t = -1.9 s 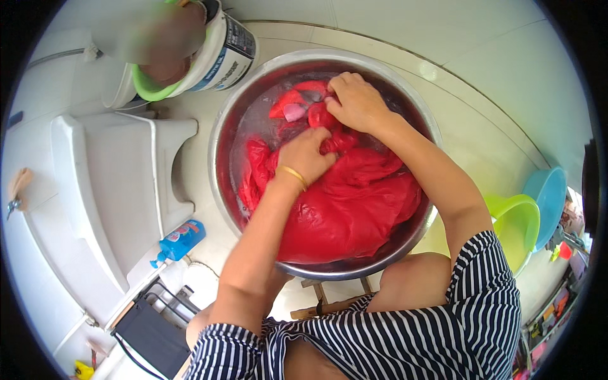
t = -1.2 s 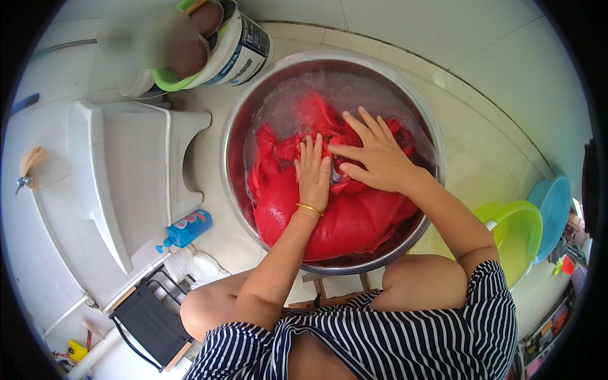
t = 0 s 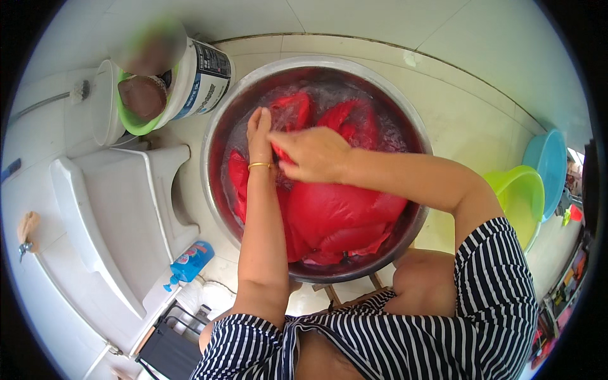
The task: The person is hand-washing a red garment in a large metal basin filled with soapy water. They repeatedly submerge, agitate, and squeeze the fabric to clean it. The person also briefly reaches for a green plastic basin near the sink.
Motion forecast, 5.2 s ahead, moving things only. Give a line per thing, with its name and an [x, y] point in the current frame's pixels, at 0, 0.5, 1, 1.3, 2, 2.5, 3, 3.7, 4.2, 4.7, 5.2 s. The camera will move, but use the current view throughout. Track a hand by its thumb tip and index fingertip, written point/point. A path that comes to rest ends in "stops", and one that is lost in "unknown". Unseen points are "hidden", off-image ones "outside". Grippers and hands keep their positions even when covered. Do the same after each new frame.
red garment: [318, 188] [320, 190] [316, 196] [313, 193] [320, 202] [320, 195] [312, 193] [321, 193] [316, 199] [318, 189] [323, 192]
left hand: [260, 110]/[262, 109] [321, 167]/[319, 152] [294, 135]/[281, 136] [289, 121]/[279, 121] [305, 164]/[290, 139] [328, 139]/[313, 123] [302, 112]/[292, 111] [331, 205]/[317, 167] [324, 146]/[310, 132] [304, 101]/[303, 105] [328, 214]/[327, 176]
right hand: [286, 166]/[278, 140] [336, 186]/[322, 148] [311, 146]/[310, 132] [294, 129]/[293, 117] [322, 200]/[313, 188] [345, 157]/[335, 133] [318, 124]/[316, 118] [348, 196]/[342, 161] [328, 147]/[321, 139] [299, 139]/[311, 118] [350, 193]/[348, 159]

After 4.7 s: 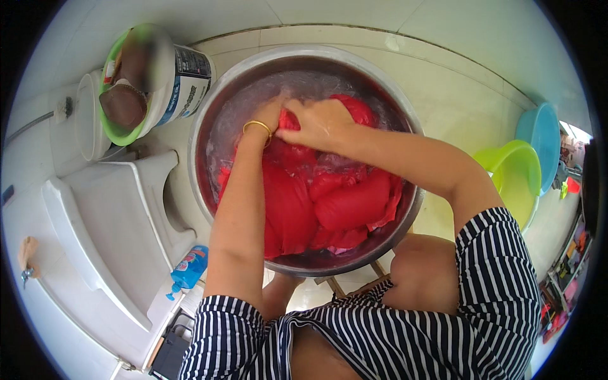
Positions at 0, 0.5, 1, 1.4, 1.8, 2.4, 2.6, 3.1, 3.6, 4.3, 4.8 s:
red garment: [309, 180] [314, 184] [304, 183] [300, 183] [313, 170] [313, 170] [313, 167] [311, 166] [309, 176] [314, 171] [318, 170]
left hand: [287, 93]/[287, 98] [322, 206]/[317, 167] [302, 123]/[293, 124] [271, 122]/[263, 127] [261, 158]/[264, 140] [283, 141]/[276, 138] [258, 121]/[267, 123] [264, 107]/[256, 85] [293, 173]/[297, 143] [261, 124]/[247, 129] [306, 209]/[295, 194]
right hand: [284, 132]/[295, 109] [342, 182]/[336, 146] [316, 128]/[312, 119] [294, 118]/[297, 112] [284, 231]/[259, 197] [331, 150]/[323, 142] [325, 142]/[327, 142] [286, 203]/[291, 190] [329, 195]/[324, 171] [294, 143]/[294, 133] [281, 121]/[281, 107]

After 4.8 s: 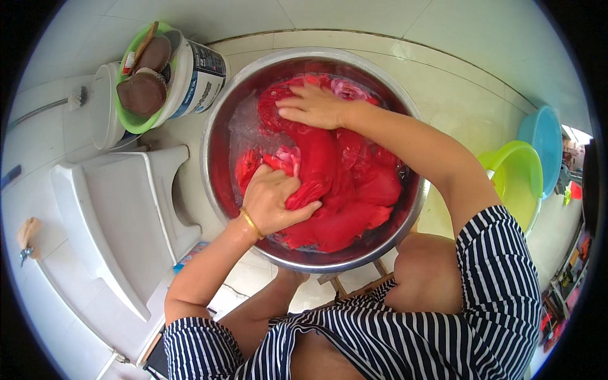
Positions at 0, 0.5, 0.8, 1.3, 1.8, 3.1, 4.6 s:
red garment: [321, 166] [310, 167] [314, 170] [314, 174] [312, 180] [308, 176] [314, 180]
left hand: [309, 202]/[299, 188] [293, 155]/[281, 126] [288, 141]/[274, 132] [271, 124]/[274, 126] [268, 198]/[263, 176] [273, 186]/[276, 194] [265, 137]/[250, 123]
right hand: [286, 120]/[286, 108] [318, 184]/[315, 155] [308, 157]/[300, 141] [298, 158]/[292, 127] [318, 208]/[292, 181] [308, 185]/[281, 147] [305, 162]/[315, 149]

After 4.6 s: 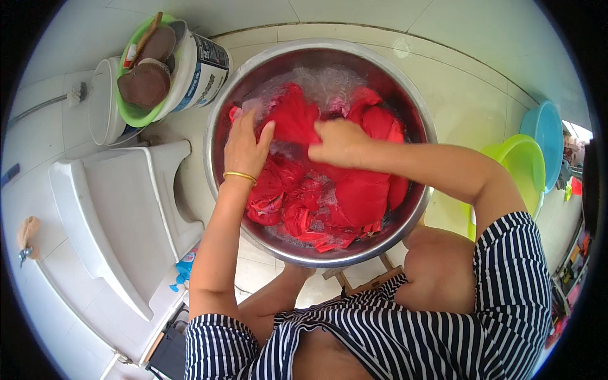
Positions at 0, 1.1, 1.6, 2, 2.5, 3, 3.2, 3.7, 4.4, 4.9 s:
red garment: [323, 171] [323, 164] [322, 156] [311, 156] [320, 162] [314, 160] [307, 152] [311, 159] [317, 157] [313, 162]
left hand: [274, 127]/[258, 113] [300, 127]/[290, 127] [284, 173]/[285, 172] [296, 190]/[280, 153] [290, 138]/[281, 131] [263, 158]/[270, 157] [258, 176]/[252, 162] [302, 149]/[289, 127] [264, 151]/[265, 155] [300, 200]/[288, 163]
right hand: [315, 153]/[324, 140] [313, 125]/[316, 111] [347, 155]/[328, 114] [328, 163]/[312, 144] [293, 128]/[287, 115] [293, 129]/[299, 123] [315, 201]/[303, 187] [326, 156]/[311, 135] [284, 108]/[290, 105] [340, 200]/[315, 194]

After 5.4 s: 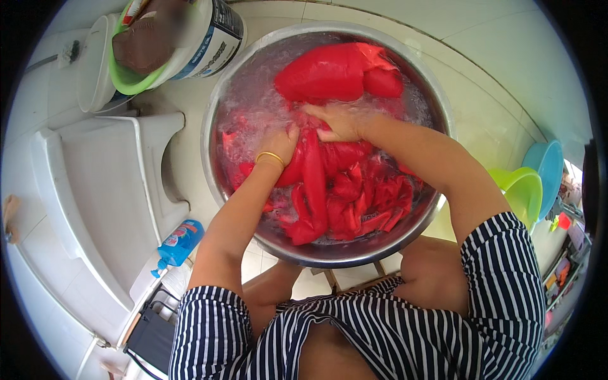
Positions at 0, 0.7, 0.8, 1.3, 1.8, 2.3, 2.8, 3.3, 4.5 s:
red garment: [323, 154] [325, 154] [322, 153] [336, 158] [332, 157] [344, 159] [332, 164] stops
left hand: [299, 129]/[287, 134] [261, 185]/[276, 183] [257, 196]/[264, 184] [322, 161]/[322, 113] [308, 126]/[299, 122] [340, 140]/[320, 136] [311, 169]/[311, 128] [313, 106]/[305, 103] [310, 130]/[306, 106]
right hand: [324, 135]/[306, 111] [346, 117]/[368, 75] [334, 116]/[355, 83] [384, 193]/[376, 180] [350, 134]/[348, 111] [361, 87]/[340, 79] [344, 196]/[347, 171] [320, 131]/[324, 118] [331, 129]/[331, 108]

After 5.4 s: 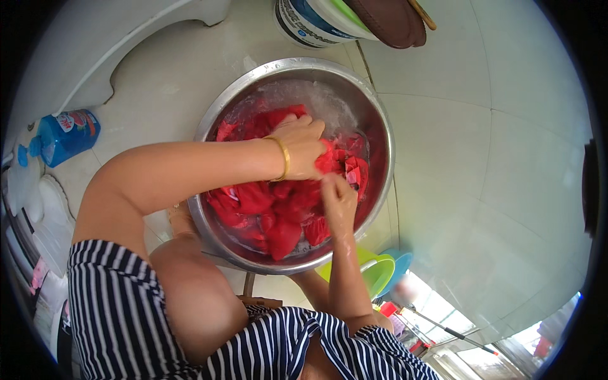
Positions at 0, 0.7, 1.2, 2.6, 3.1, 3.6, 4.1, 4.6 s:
red garment: [290, 185] [275, 183] [285, 174] [287, 177] [295, 175] [285, 186] [290, 179] [299, 174]
left hand: [315, 176]/[321, 152] [313, 111]/[311, 99] [328, 134]/[315, 115] [328, 137]/[317, 121] [256, 179]/[284, 138] [307, 131]/[302, 116] [332, 151]/[324, 113] [257, 176]/[279, 141]
right hand: [325, 179]/[323, 175] [288, 139]/[296, 137] [348, 127]/[329, 125] [342, 126]/[322, 126] [267, 190]/[274, 171] [290, 139]/[297, 132] [350, 140]/[333, 133] [266, 189]/[280, 161]

